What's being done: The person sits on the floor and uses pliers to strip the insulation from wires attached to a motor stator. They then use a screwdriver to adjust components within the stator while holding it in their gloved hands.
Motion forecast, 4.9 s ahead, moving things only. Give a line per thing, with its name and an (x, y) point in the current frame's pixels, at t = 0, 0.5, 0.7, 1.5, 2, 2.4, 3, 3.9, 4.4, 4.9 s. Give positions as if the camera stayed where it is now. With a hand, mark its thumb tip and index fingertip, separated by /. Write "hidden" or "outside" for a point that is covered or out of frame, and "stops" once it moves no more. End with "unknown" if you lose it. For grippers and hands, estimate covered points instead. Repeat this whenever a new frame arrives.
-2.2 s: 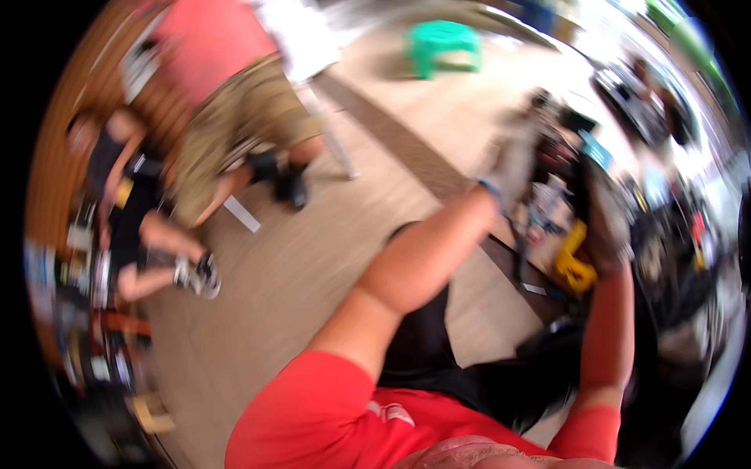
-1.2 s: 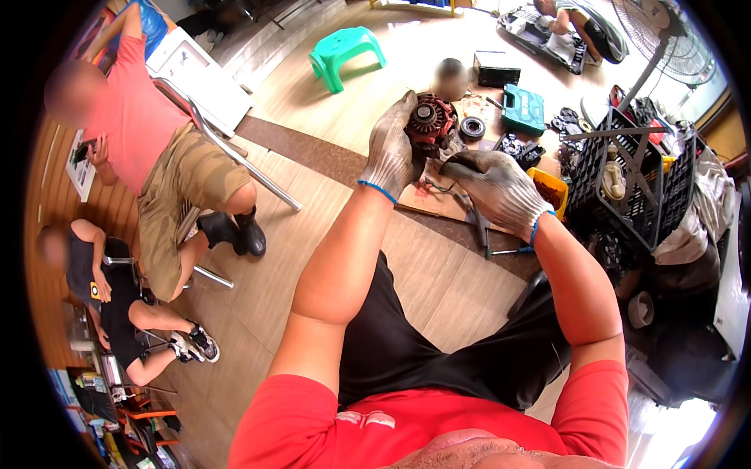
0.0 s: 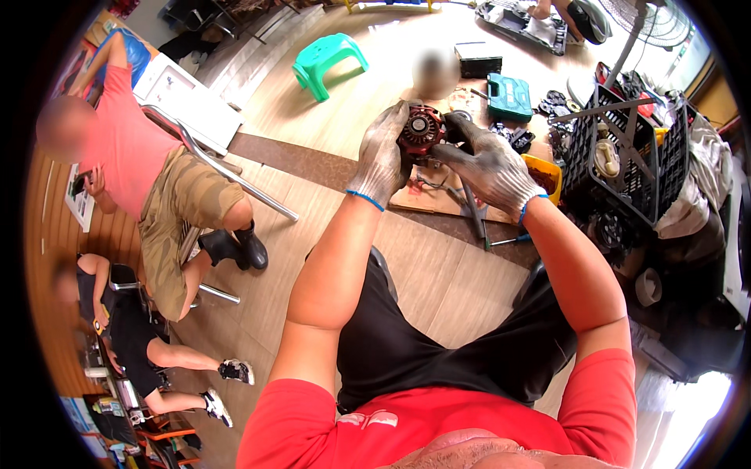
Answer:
round copper-wound motor armature: (421, 129) (430, 133) (435, 135) (451, 145) (445, 146) (456, 147) (455, 127) (464, 145) (439, 131) (407, 127)
left hand: (394, 102)/(417, 104) (386, 98)/(430, 105) (393, 99)/(438, 109) (435, 110)/(443, 117) (417, 103)/(437, 130) (432, 106)/(450, 131) (424, 102)/(446, 121) (432, 99)/(459, 120) (398, 99)/(427, 107) (364, 99)/(401, 118)
right hand: (438, 151)/(449, 121) (445, 138)/(451, 117) (445, 133)/(454, 124) (469, 129)/(459, 124) (459, 131)/(452, 120) (461, 129)/(453, 123) (463, 105)/(444, 101) (470, 113)/(464, 95) (494, 107)/(478, 82) (540, 102)/(533, 80)

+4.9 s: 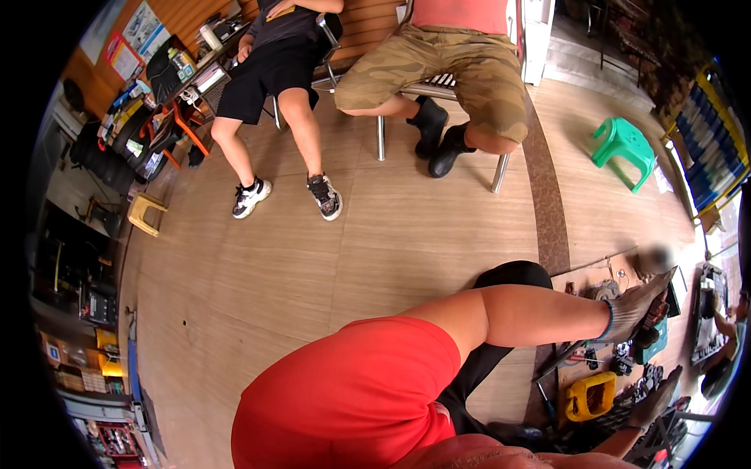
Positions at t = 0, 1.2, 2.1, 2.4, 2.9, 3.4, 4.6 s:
round copper-wound motor armature: (655, 311) (652, 293) (637, 273) (634, 279) (639, 263) (634, 244) (660, 287)
yellow-handled cutting pliers: hidden hidden hidden hidden hidden (610, 389) (653, 350)
left hand: (668, 268)/(659, 301) (660, 246)/(659, 280) (649, 231)/(653, 282) (647, 238)/(655, 279) (637, 209)/(664, 259) (624, 194)/(656, 239) (657, 237)/(678, 272)
right hand: (668, 380)/(681, 366) (627, 409)/(638, 404) (588, 409)/(586, 415) (575, 392)/(569, 400) (569, 407)/(569, 407) (618, 384)/(614, 380) (643, 352)/(653, 332)

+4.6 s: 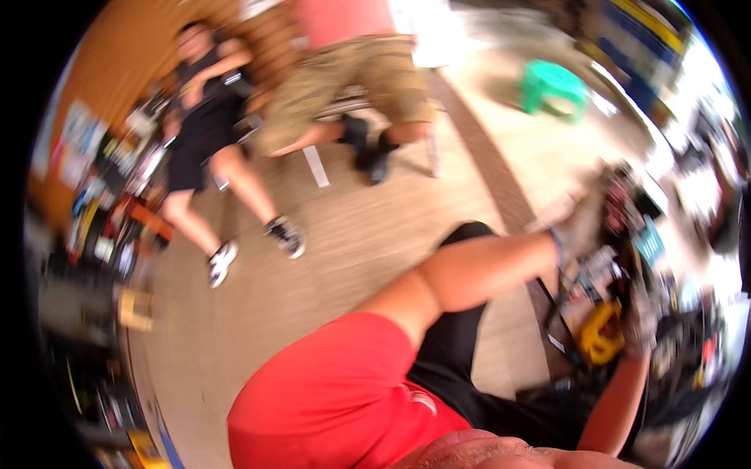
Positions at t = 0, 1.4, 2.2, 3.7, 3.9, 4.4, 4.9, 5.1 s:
round copper-wound motor armature: (620, 205) (603, 197) (608, 200) (601, 205) (598, 208) (593, 213) (587, 201) (588, 196)
yellow-handled cutting pliers: (640, 267) (663, 249) (660, 252) (651, 269) (648, 267) stops
left hand: (596, 160)/(633, 184) (590, 155)/(614, 179) (590, 157)/(616, 183) (575, 153)/(628, 190) (576, 151)/(626, 193) (581, 157)/(622, 200) (571, 155)/(607, 190) (569, 154)/(604, 192)
right hand: (630, 273)/(632, 250) (635, 269)/(645, 246) (631, 278)/(645, 252) (635, 271)/(637, 261) (632, 268)/(640, 255) (641, 271)/(658, 247) (641, 273)/(657, 252) (639, 273)/(655, 253)

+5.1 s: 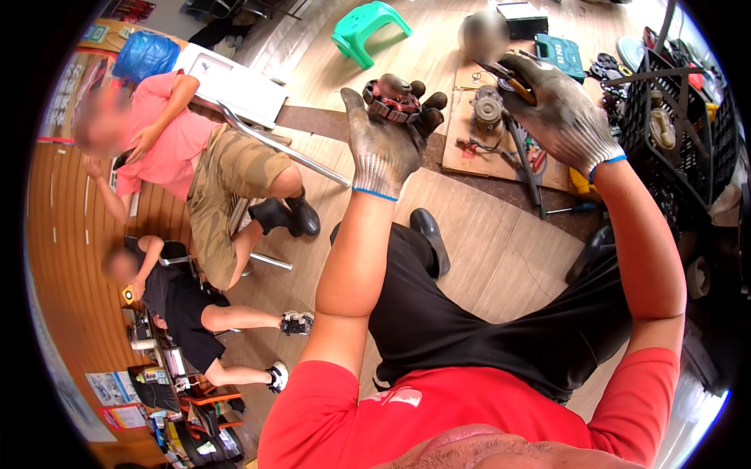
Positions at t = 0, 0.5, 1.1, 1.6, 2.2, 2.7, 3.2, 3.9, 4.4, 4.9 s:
round copper-wound motor armature: (392, 100) (386, 99) (380, 100) (378, 97) (379, 96) (372, 98) (366, 96) (363, 96) (365, 106) (350, 103)
yellow-handled cutting pliers: (510, 80) (511, 85) (509, 86) (511, 88) (509, 92) (510, 91) (505, 93) (479, 125) (464, 151) (457, 180)
left hand: (338, 96)/(399, 80) (332, 96)/(390, 86) (323, 100)/(380, 85) (324, 100)/(377, 82) (328, 98)/(375, 84) (325, 108)/(369, 82) (320, 103)/(365, 83) (308, 106)/(364, 81) (317, 107)/(379, 88) (301, 105)/(363, 75)
right hand: (513, 96)/(510, 61) (512, 99)/(508, 62) (512, 98)/(507, 64) (512, 102)/(509, 68) (510, 106)/(510, 76) (510, 106)/(508, 75) (501, 110)/(503, 84) (457, 150)/(455, 149) (453, 179)/(449, 172) (454, 210)/(448, 198)

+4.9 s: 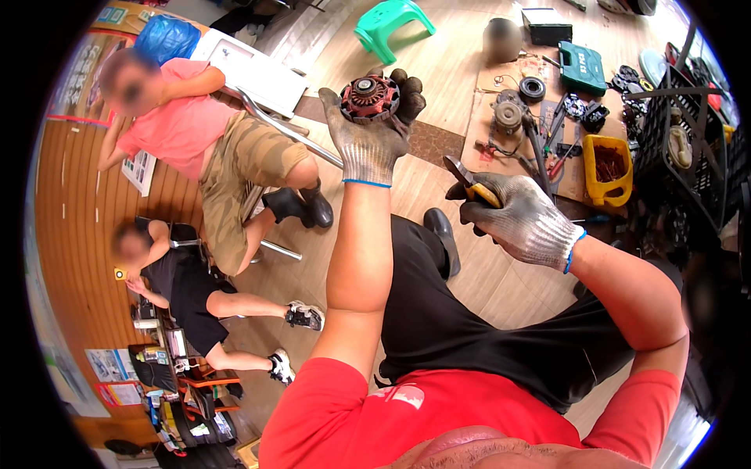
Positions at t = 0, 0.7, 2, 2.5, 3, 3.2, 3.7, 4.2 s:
round copper-wound motor armature: (370, 98) (377, 101) (400, 108) (407, 103) (404, 95) (403, 94) (402, 92) (401, 88)
yellow-handled cutting pliers: (473, 184) (481, 179) (508, 136) stops
left hand: (320, 97)/(384, 71) (319, 88)/(389, 64) (340, 82)/(409, 74) (342, 87)/(412, 68) (355, 89)/(386, 63) (358, 88)/(385, 65) (358, 88)/(391, 70) (351, 89)/(399, 68)
right hand: (467, 214)/(462, 201) (469, 208)/(469, 203) (489, 159)/(487, 158) stops

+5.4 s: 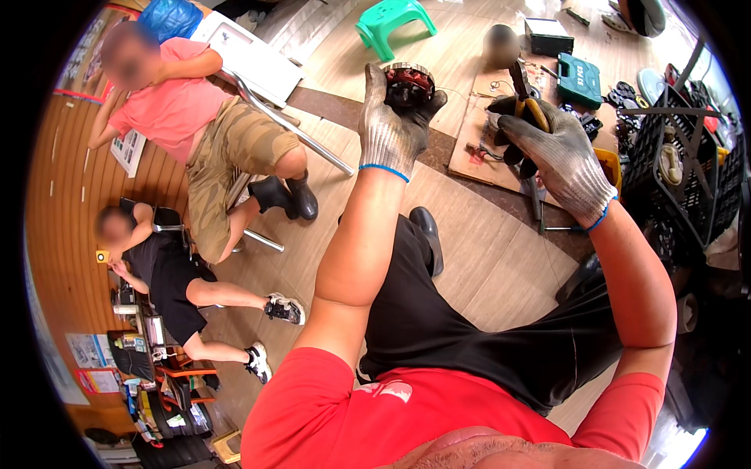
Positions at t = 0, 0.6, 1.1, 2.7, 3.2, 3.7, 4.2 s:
round copper-wound motor armature: (408, 86) (404, 88) (402, 86) (419, 125) (436, 141) (443, 145) (444, 148)
yellow-handled cutting pliers: (526, 101) (528, 100) (528, 103) (504, 129) (490, 143) stops
left hand: (360, 68)/(397, 70) (363, 70)/(391, 74) (349, 74)/(393, 73) (365, 83)/(421, 92) (400, 94)/(456, 97) (424, 91)/(465, 103) (425, 93)/(467, 105)
right hand: (501, 120)/(503, 125) (503, 120)/(505, 126) (502, 121)/(505, 127) (513, 140)/(519, 97) (518, 129)/(507, 92) (513, 132)/(500, 95) (510, 137)/(503, 99)

